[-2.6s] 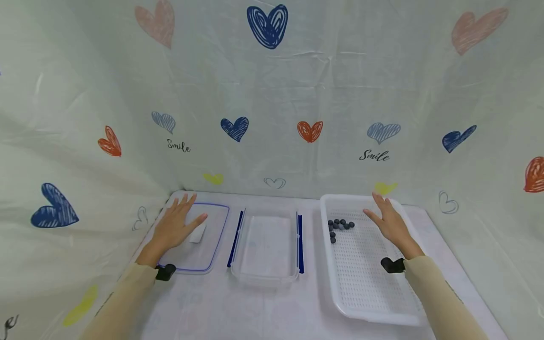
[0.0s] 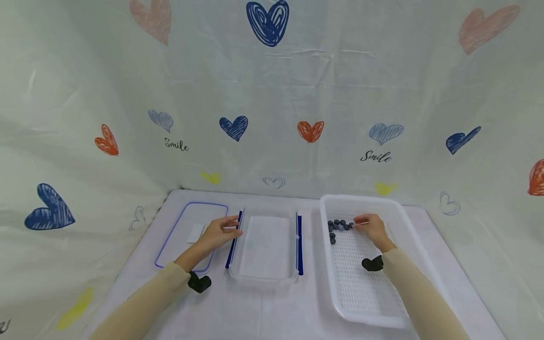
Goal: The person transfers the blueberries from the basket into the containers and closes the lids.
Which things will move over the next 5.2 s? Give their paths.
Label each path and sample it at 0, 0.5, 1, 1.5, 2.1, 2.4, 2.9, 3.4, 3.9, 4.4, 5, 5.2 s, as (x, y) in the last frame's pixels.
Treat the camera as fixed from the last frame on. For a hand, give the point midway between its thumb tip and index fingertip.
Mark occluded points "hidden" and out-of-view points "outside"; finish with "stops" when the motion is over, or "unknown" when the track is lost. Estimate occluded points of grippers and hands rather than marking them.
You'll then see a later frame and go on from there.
blueberry: (351, 225) (351, 225) (351, 225) (352, 226) (358, 222) (359, 222) (360, 219) (357, 214) (345, 206) (331, 201) (315, 198) (310, 198)
right hand: (354, 225) (352, 227) (352, 227) (352, 228) (358, 224) (359, 224) (361, 221) (358, 215) (346, 207) (332, 203) (315, 199) (311, 199)

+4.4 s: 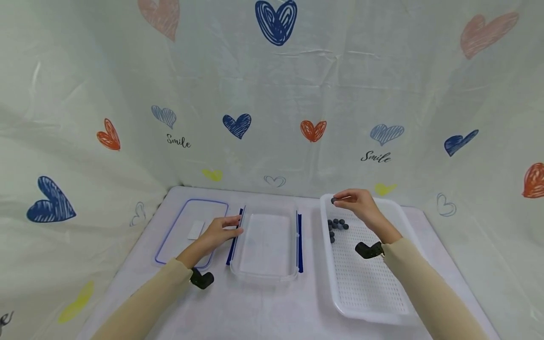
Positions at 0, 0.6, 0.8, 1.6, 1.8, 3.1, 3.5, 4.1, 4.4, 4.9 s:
blueberry: (333, 200) (317, 197) (313, 197) (291, 198) (287, 198) (264, 208) (263, 210) (264, 223) stops
right hand: (333, 202) (317, 198) (312, 197) (290, 200) (286, 200) (262, 210) (260, 213) (260, 212) (262, 211) (268, 204)

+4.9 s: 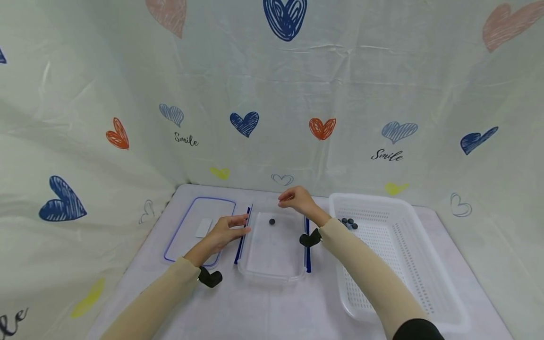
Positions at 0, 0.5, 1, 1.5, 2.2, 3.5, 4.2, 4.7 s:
right hand: (276, 204) (285, 199) (298, 193) (318, 193) (337, 197) (347, 227) (344, 237) (341, 241)

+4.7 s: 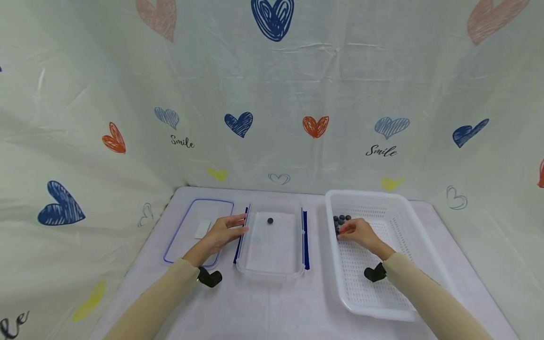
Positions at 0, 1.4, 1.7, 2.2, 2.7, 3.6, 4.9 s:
blueberry: (338, 237) (339, 235) (341, 233) (344, 227) (346, 218) (335, 205) (299, 202)
right hand: (338, 237) (340, 237) (341, 236) (345, 229) (348, 221) (336, 207) (299, 204)

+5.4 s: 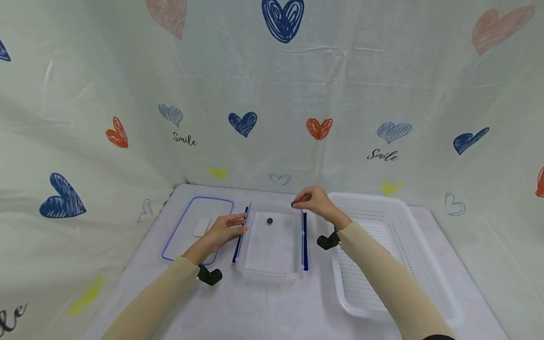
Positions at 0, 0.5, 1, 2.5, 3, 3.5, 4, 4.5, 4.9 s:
blueberry: (292, 204) (285, 205) (280, 207) (275, 228) stops
right hand: (292, 206) (284, 208) (279, 209) (292, 199) (312, 194) (336, 197) (341, 210) (340, 221) (340, 230)

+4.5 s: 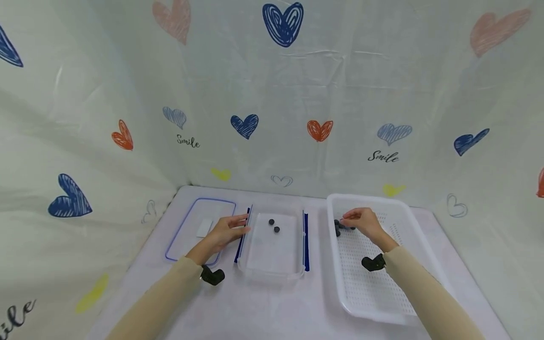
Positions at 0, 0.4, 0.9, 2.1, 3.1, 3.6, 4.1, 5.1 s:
blueberry: (338, 233) (338, 233) (338, 234) (338, 233) (344, 226) (348, 218) (349, 210) (334, 201)
right hand: (341, 222) (341, 231) (339, 237) (337, 236) (345, 229) (350, 220) (351, 212) (335, 203)

